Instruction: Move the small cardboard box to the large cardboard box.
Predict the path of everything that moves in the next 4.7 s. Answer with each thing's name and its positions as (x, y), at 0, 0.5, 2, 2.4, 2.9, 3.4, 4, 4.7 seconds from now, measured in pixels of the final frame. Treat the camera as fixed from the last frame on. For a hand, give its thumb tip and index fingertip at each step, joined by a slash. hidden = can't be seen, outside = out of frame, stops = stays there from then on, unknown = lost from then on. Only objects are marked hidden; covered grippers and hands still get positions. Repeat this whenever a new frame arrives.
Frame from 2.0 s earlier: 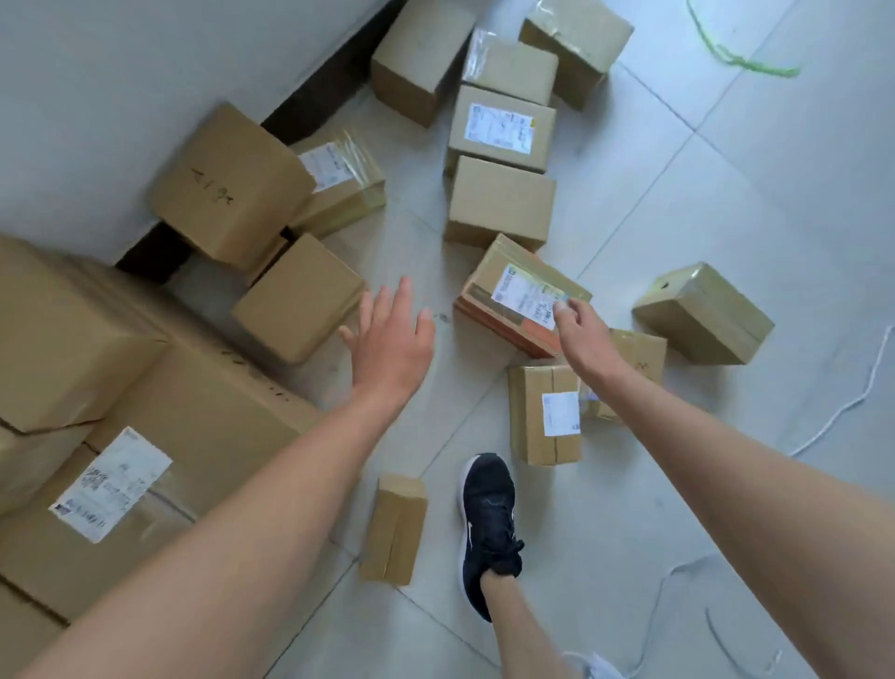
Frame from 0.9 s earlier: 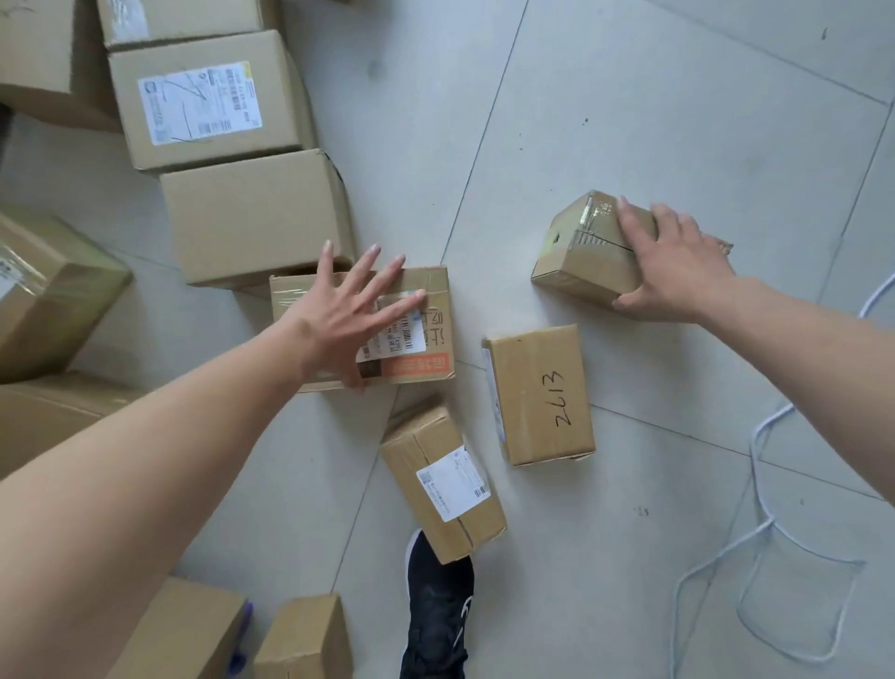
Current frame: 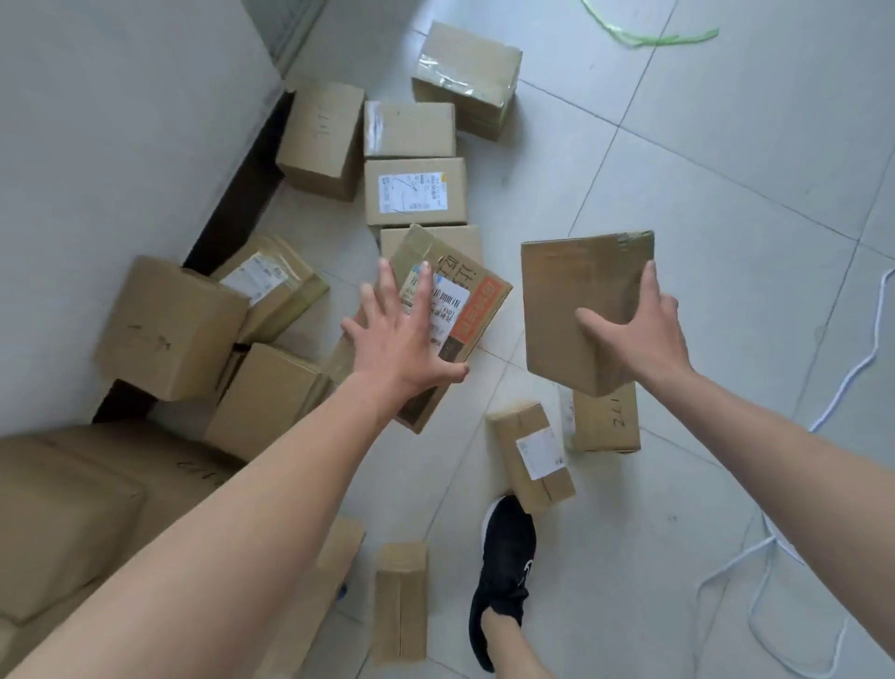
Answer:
cardboard box with orange stripe and label: (420, 325) outside outside stops
brown cardboard box with taped seams: (587, 308) (200, 548) (152, 583) stops
plain brown cardboard box: (266, 402) (266, 402) (266, 402) (266, 402) (325, 403) (326, 400) (352, 446) outside
plain tan cardboard box: (447, 238) (447, 238) (447, 238) (447, 238) (410, 291) (427, 288) (461, 369) (60, 572)
left hand: (468, 372)/(423, 263) outside (259, 484)/(182, 452) (305, 414)/(237, 389) (368, 384)/(306, 368) (363, 395)/(285, 392) (373, 446)/(299, 445) outside
right hand: (579, 311)/(651, 261) (166, 546)/(180, 490) (308, 454)/(337, 411) (420, 312)/(418, 267) (378, 360)/(386, 304) (367, 301)/(421, 261) (404, 404)/(439, 349) outside

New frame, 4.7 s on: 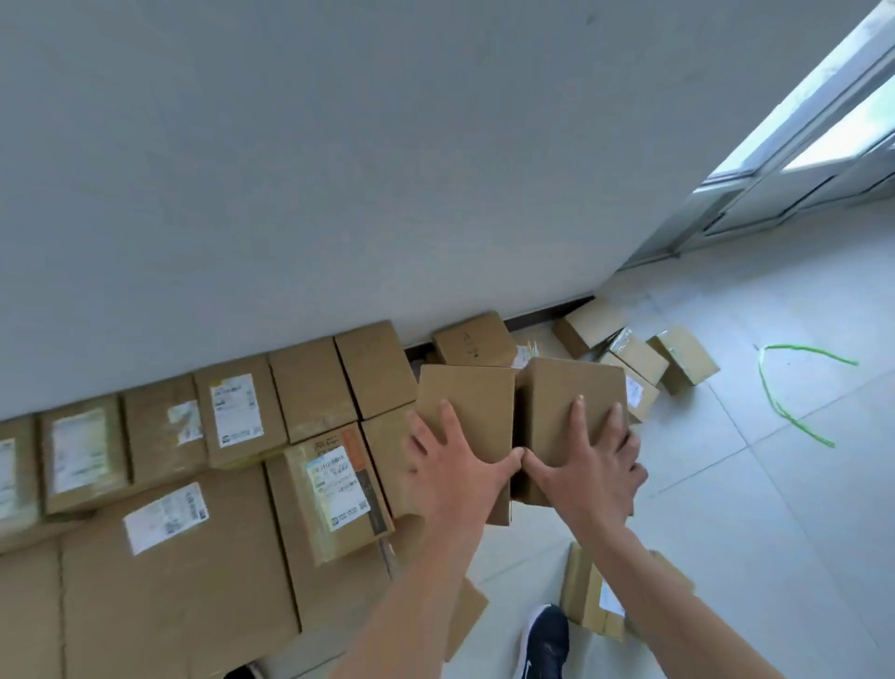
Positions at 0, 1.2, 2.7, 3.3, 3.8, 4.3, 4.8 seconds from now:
plain brown cardboard box: (464, 437) (165, 535) hidden hidden hidden hidden hidden
plain tan cardboard box: (573, 427) (245, 508) hidden hidden hidden hidden hidden
cardboard box with scribbled white label: (633, 391) (633, 391) (633, 391) (633, 391) (624, 384) (627, 386) (648, 311)
cardboard box with tape along one edge: (682, 358) (682, 358) (682, 358) (682, 358) (677, 350) (688, 367) (700, 331)
left hand: (523, 449)/(439, 399) (198, 521)/(133, 521) (691, 355)/(679, 322) (653, 370)/(664, 344) (619, 402)/(643, 374) (623, 406)/(646, 373) (680, 335)/(637, 296)
right hand: (522, 451)/(584, 401) (210, 539)/(249, 490) (753, 401)/(764, 384) (713, 367)/(716, 345) (680, 363)/(692, 337) (676, 367)/(705, 353) (693, 331)/(722, 311)

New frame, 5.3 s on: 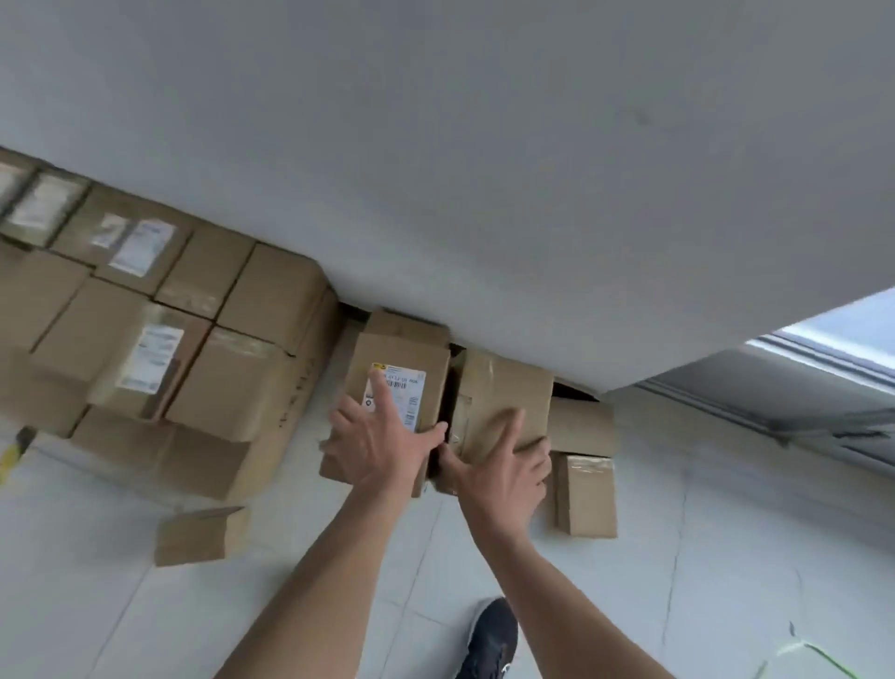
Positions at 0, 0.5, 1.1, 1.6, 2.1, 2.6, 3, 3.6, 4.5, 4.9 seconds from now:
cardboard box with scribbled white label: (392, 406) outside outside outside outside outside outside outside stops
cardboard box with tape along one edge: (496, 420) (100, 444) outside outside outside outside outside outside stops
left hand: (448, 423)/(367, 370) outside outside outside outside outside outside outside (19, 628)/(99, 539) (300, 498)/(340, 424)
right hand: (438, 440)/(522, 412) outside/(117, 431) outside outside outside outside outside outside outside (294, 597)/(346, 585)

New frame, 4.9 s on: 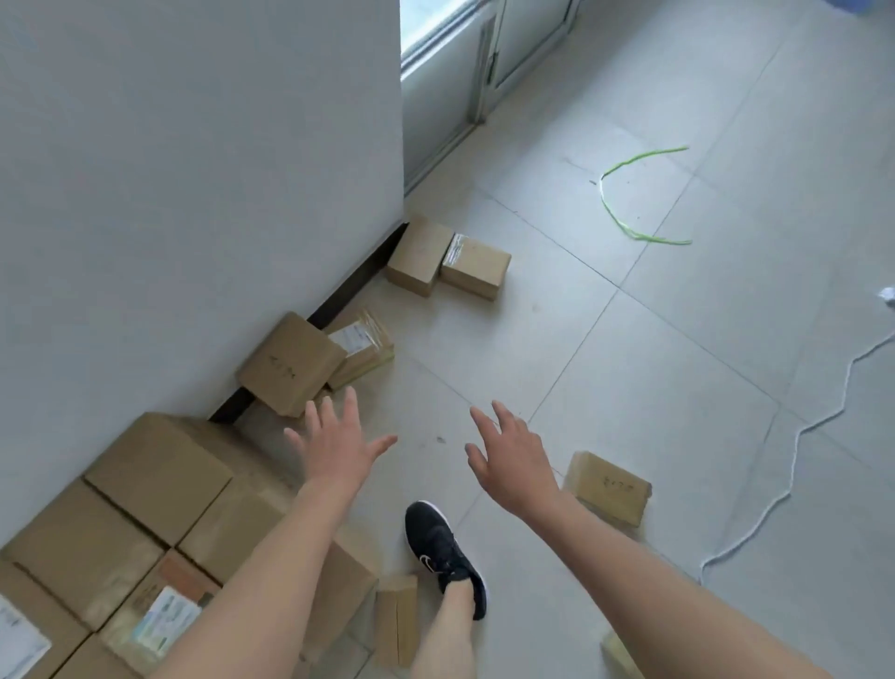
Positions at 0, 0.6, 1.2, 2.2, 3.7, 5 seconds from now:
cardboard box marked 2615: (420, 253) (420, 253) (421, 250) (407, 264) outside outside
small cardboard box with taped end: (475, 265) (475, 265) (469, 268) (487, 251) outside outside
left hand: (396, 430)/(345, 385) (446, 252)/(407, 219) (448, 262)/(421, 226) (464, 256)/(387, 223) unknown
right hand: (471, 443)/(476, 406) (486, 261)/(489, 238) (474, 276)/(472, 237) (469, 250)/(509, 204) outside outside

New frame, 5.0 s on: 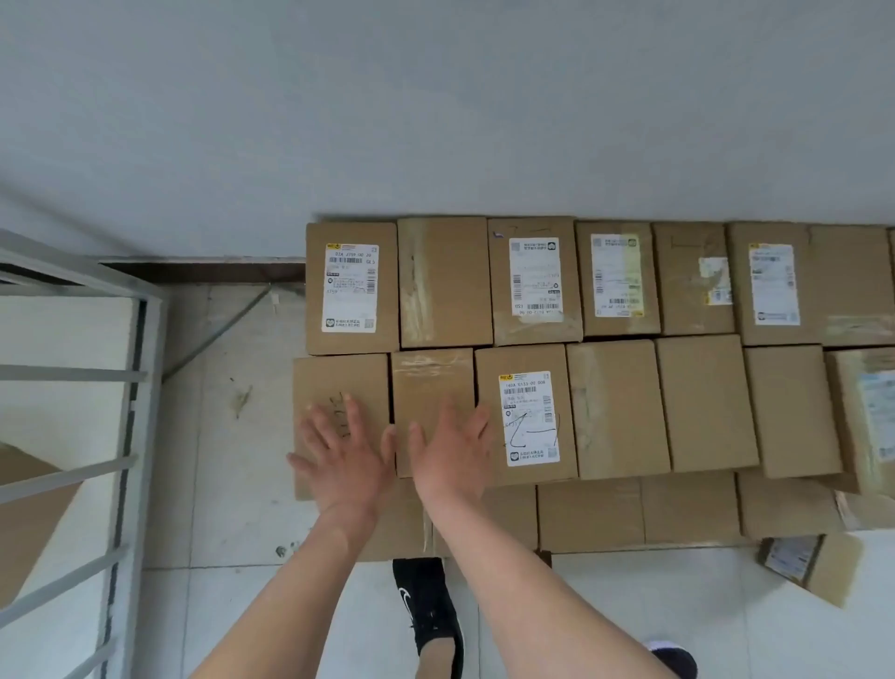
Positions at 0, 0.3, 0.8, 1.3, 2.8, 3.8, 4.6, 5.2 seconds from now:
cardboard box marked 2612: outside outside outside outside outside outside (376, 612) (386, 562)
cardboard box with label and yellowish tape: hidden hidden outside outside outside outside (528, 551) (514, 535)
left hand: (389, 425)/(342, 395) (571, 410)/(539, 365) outside outside outside outside (432, 645)/(423, 535) (449, 603)/(437, 496)
right hand: (418, 419)/(454, 386) (593, 434)/(622, 405) outside outside outside outside (552, 630)/(533, 521) (535, 596)/(540, 503)

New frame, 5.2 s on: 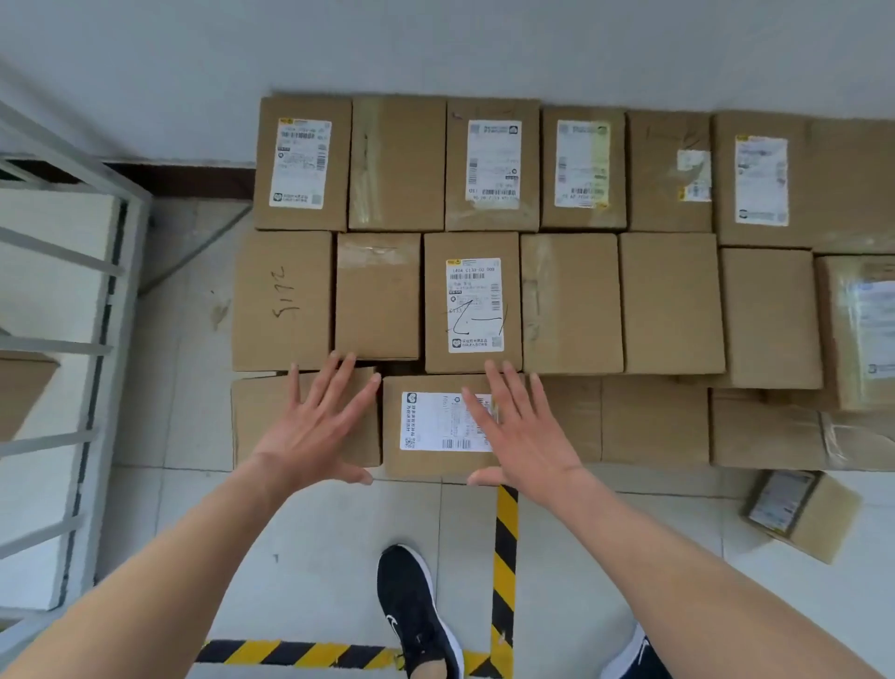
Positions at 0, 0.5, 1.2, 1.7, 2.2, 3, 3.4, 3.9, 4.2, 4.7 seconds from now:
tiny cardboard box with white label: outside outside outside outside outside outside outside (679, 452) (644, 419) (685, 431)
small narrow cardboard box with label: (801, 512) (801, 512) (801, 512) (801, 512) outside outside outside (766, 465) (720, 431) (749, 424)
left hand: (374, 476)/(370, 370) outside outside outside outside outside outside (598, 513)/(640, 440) (571, 449)/(632, 406) (781, 494)/(824, 422)
right hand: (461, 474)/(472, 380) outside outside outside outside outside outside (764, 520)/(738, 427) (728, 482)/(707, 405) (808, 515)/(826, 429)

